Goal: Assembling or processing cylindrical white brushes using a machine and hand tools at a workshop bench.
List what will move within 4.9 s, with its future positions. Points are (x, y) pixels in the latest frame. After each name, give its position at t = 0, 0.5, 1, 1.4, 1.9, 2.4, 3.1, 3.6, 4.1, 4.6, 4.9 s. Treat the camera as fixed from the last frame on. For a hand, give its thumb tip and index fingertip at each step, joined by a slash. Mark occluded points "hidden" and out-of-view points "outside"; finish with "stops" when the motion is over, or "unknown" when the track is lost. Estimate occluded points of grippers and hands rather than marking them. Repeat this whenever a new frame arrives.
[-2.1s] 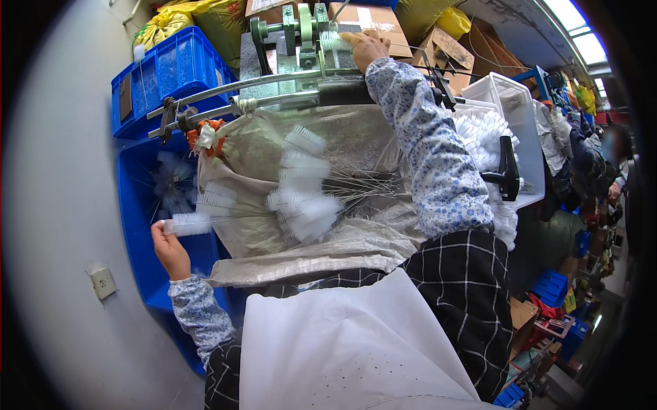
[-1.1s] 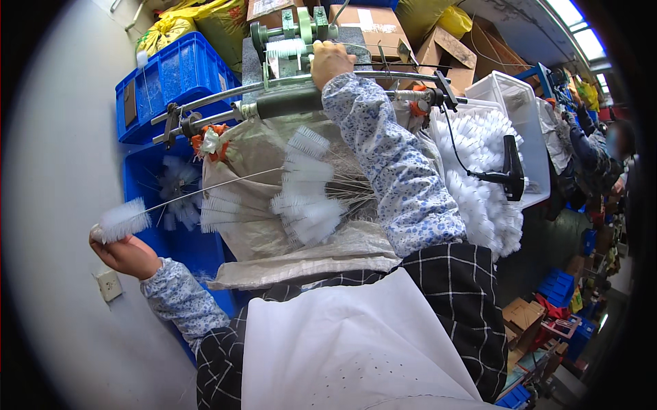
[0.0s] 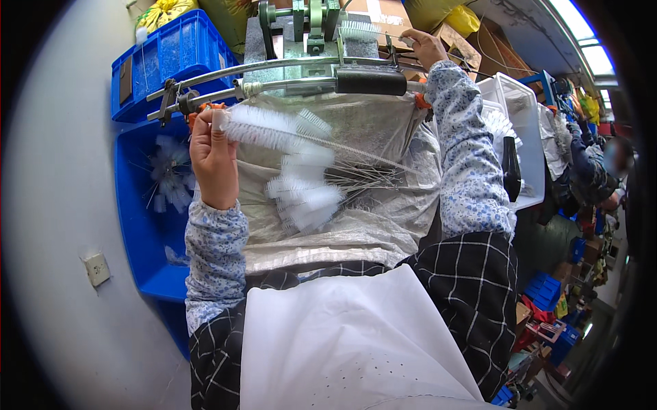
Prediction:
white bottle brush with wire handle: (359, 32) (359, 28) (308, 127) (308, 127) (308, 127) (308, 127) (308, 127) (308, 127) (308, 127) (308, 127) hidden
white bottle brush with wire handle: (262, 128) (242, 153) (251, 153) (329, 138) (350, 29) (348, 34) (349, 31) (295, 32) (348, 32) (363, 28) (340, 87)
white bottle brush with wire handle: hidden hidden hidden (210, 211) (211, 210) (212, 204) (120, 202) (129, 193) (126, 185) (222, 147) (276, 125)
sliding machine carriage with black grip: (371, 82) (371, 82) (371, 82) (371, 82) (371, 82) (371, 82) (363, 81) (300, 83) (357, 81) (366, 83) (366, 83)
left hand: (214, 121)/(222, 114) (210, 130)/(219, 126) (214, 130)/(224, 127) (298, 141)/(296, 135) (193, 208)/(194, 206) (191, 202)/(193, 203) (94, 211)/(89, 199) (99, 203)/(94, 192) (102, 195)/(98, 186) (187, 138)/(188, 126) (243, 123)/(246, 118)
right hand: (410, 41)/(402, 36) (410, 36)/(401, 31) (431, 36)/(425, 31) (353, 134)/(341, 126) (369, 40)/(364, 28) (369, 40)/(358, 32) (377, 48)/(382, 34) (325, 44)/(331, 35) (377, 45)/(381, 36) (409, 33)/(401, 29) (404, 88)/(388, 75)

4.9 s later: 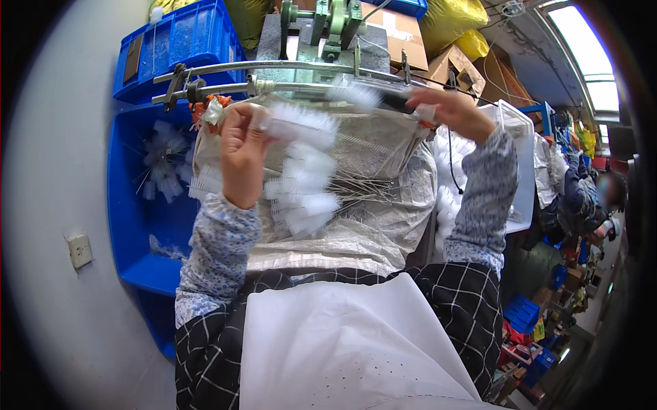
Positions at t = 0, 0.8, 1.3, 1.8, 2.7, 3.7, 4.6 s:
white bottle brush with wire handle: (355, 95) (317, 132) (317, 132) (317, 132) (317, 132) hidden hidden
white bottle brush with wire handle: (302, 125) (376, 44) (375, 43) (376, 42) (329, 35) (356, 100) (317, 133)
white bottle brush with wire handle: hidden (210, 193) (215, 193) (152, 180) (132, 159) (275, 114) (377, 45)
white bottle brush with wire handle: hidden (230, 168) (230, 168) (230, 168) (230, 168) hidden (213, 170)
sliding machine carriage with black grip: (390, 100) (390, 100) (390, 100) (385, 95) (328, 88) (383, 97) (383, 97)
left hand: (261, 116)/(264, 112) (187, 190)/(186, 190) (190, 188)/(192, 190) (122, 181)/(122, 171) (104, 159)/(101, 148) (233, 109)/(234, 101) (192, 164)/(194, 162)
right hand: (422, 107)/(408, 92) (394, 55)/(387, 45) (393, 54)/(387, 41) (406, 67)/(412, 51) (359, 53)/(363, 45) (423, 106)/(409, 96) (389, 56)/(384, 45)

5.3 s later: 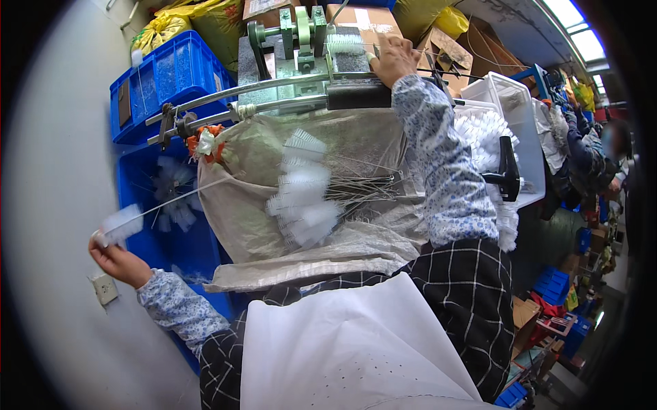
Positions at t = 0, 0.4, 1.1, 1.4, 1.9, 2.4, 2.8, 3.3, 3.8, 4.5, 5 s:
white bottle brush with wire handle: (344, 44) (316, 44) (325, 43) (340, 43) (346, 43) (303, 149) hidden hidden hidden hidden hidden
white bottle brush with wire handle: (122, 223) (121, 220) (122, 212) (133, 193) (262, 149) (311, 123) (345, 47) (342, 46) (345, 45) (286, 48) (339, 49)
bundle of white bottle brushes: (305, 195) (305, 195) (305, 195) (305, 195) (305, 195) (305, 195) (317, 191) (315, 201) (316, 203) stops
sliding machine carriage with black grip: (359, 95) (325, 98) (336, 96) (359, 94) (359, 94) (359, 94) (359, 94) (359, 94) (359, 97) (292, 102) (350, 98)
left hand: (99, 239)/(97, 233) (95, 237)/(91, 229) (95, 227)/(89, 218) (104, 207)/(103, 196) (221, 135)/(224, 130) (271, 122)/(272, 122) (331, 158)/(327, 134) (325, 179)/(312, 163) stops
right hand: (377, 56)/(378, 37) (344, 58)/(347, 45) (354, 56)/(356, 49) (383, 47)/(384, 37) (399, 47)/(391, 41) (366, 116)/(355, 112) (368, 55)/(359, 46) (364, 53)/(355, 44) (370, 54)/(369, 37) (319, 58)/(321, 48) (367, 58)/(368, 49)

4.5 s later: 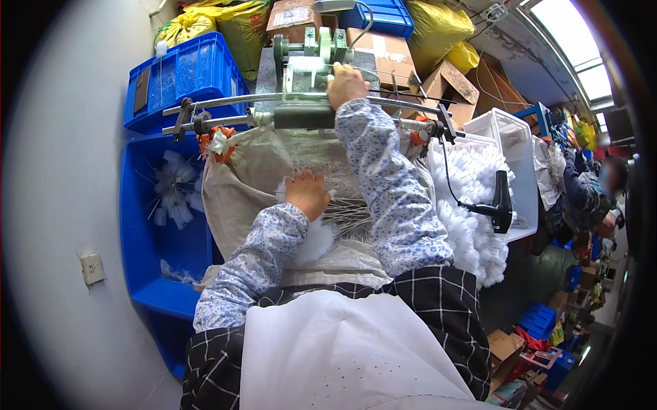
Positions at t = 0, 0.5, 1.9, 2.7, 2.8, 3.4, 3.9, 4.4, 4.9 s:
white bottle brush with wire handle: (307, 67) (353, 74) hidden hidden hidden hidden hidden hidden hidden
bundle of white bottle brushes: (316, 218) (314, 222) (339, 210) (471, 307) (486, 319) (421, 289) (450, 287) (452, 337) (467, 300)
sliding machine carriage with black grip: (305, 118) (359, 121) (383, 131) (383, 131) (383, 131) hidden hidden hidden hidden
left hand: (328, 195)/(317, 178) (324, 195)/(312, 180) (344, 214)/(341, 182) (465, 275)/(483, 246) (484, 294)/(504, 254) (473, 191)/(467, 187) (496, 222)/(481, 229) (510, 248)/(504, 248) (494, 253)/(483, 249)
right hand: (335, 80)/(338, 71) (379, 86)/(381, 77) (358, 200)/(336, 206) (501, 263)/(508, 250) (530, 271)/(532, 253) (429, 235)/(417, 224) (469, 236)/(461, 231) (484, 320)/(482, 314) (489, 279)/(483, 277)

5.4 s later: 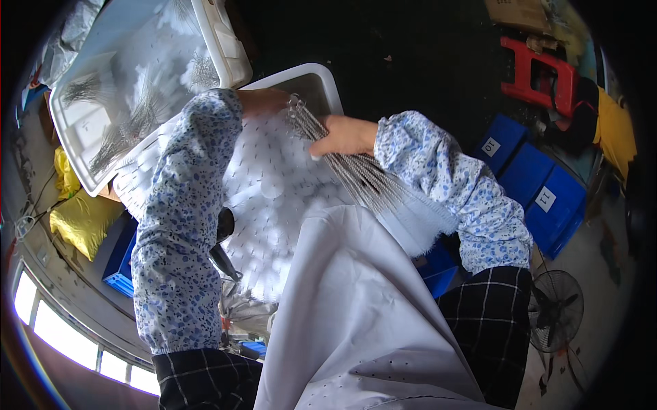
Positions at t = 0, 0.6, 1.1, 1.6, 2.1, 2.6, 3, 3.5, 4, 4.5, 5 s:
bundle of white bottle brushes: (382, 190) (381, 183) (360, 154) (284, 117) (273, 111) (281, 116) (281, 114) (285, 102) (277, 99) (275, 100) (291, 101)
left hand: (294, 102)/(293, 107) (301, 137)/(309, 134) (284, 158)/(297, 150) (296, 180)/(307, 171) (269, 176)/(281, 170) (273, 176)/(283, 168) (275, 169)/(283, 160) (276, 137)/(282, 127) (280, 122)/(282, 101) (285, 121)/(289, 106) (275, 169)/(270, 147)
right hand: (313, 153)/(314, 144) (327, 147)/(324, 134) (287, 108)/(290, 126) (284, 105)/(289, 118) (300, 116)/(305, 122) (277, 119)/(286, 116) (282, 118)/(292, 107) (290, 119)/(298, 98) (295, 108)/(299, 84) (345, 121)/(343, 110) (382, 131)/(387, 114)

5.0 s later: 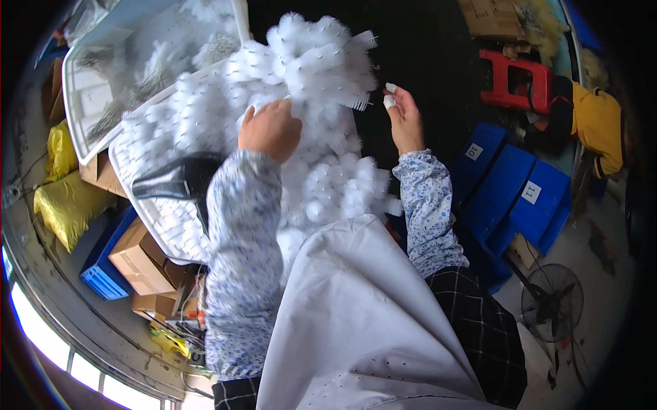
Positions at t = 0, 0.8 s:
left hand: (291, 121)/(287, 105) (342, 325)/(326, 326)
right hand: (387, 100)/(389, 88) (343, 290)/(330, 284)

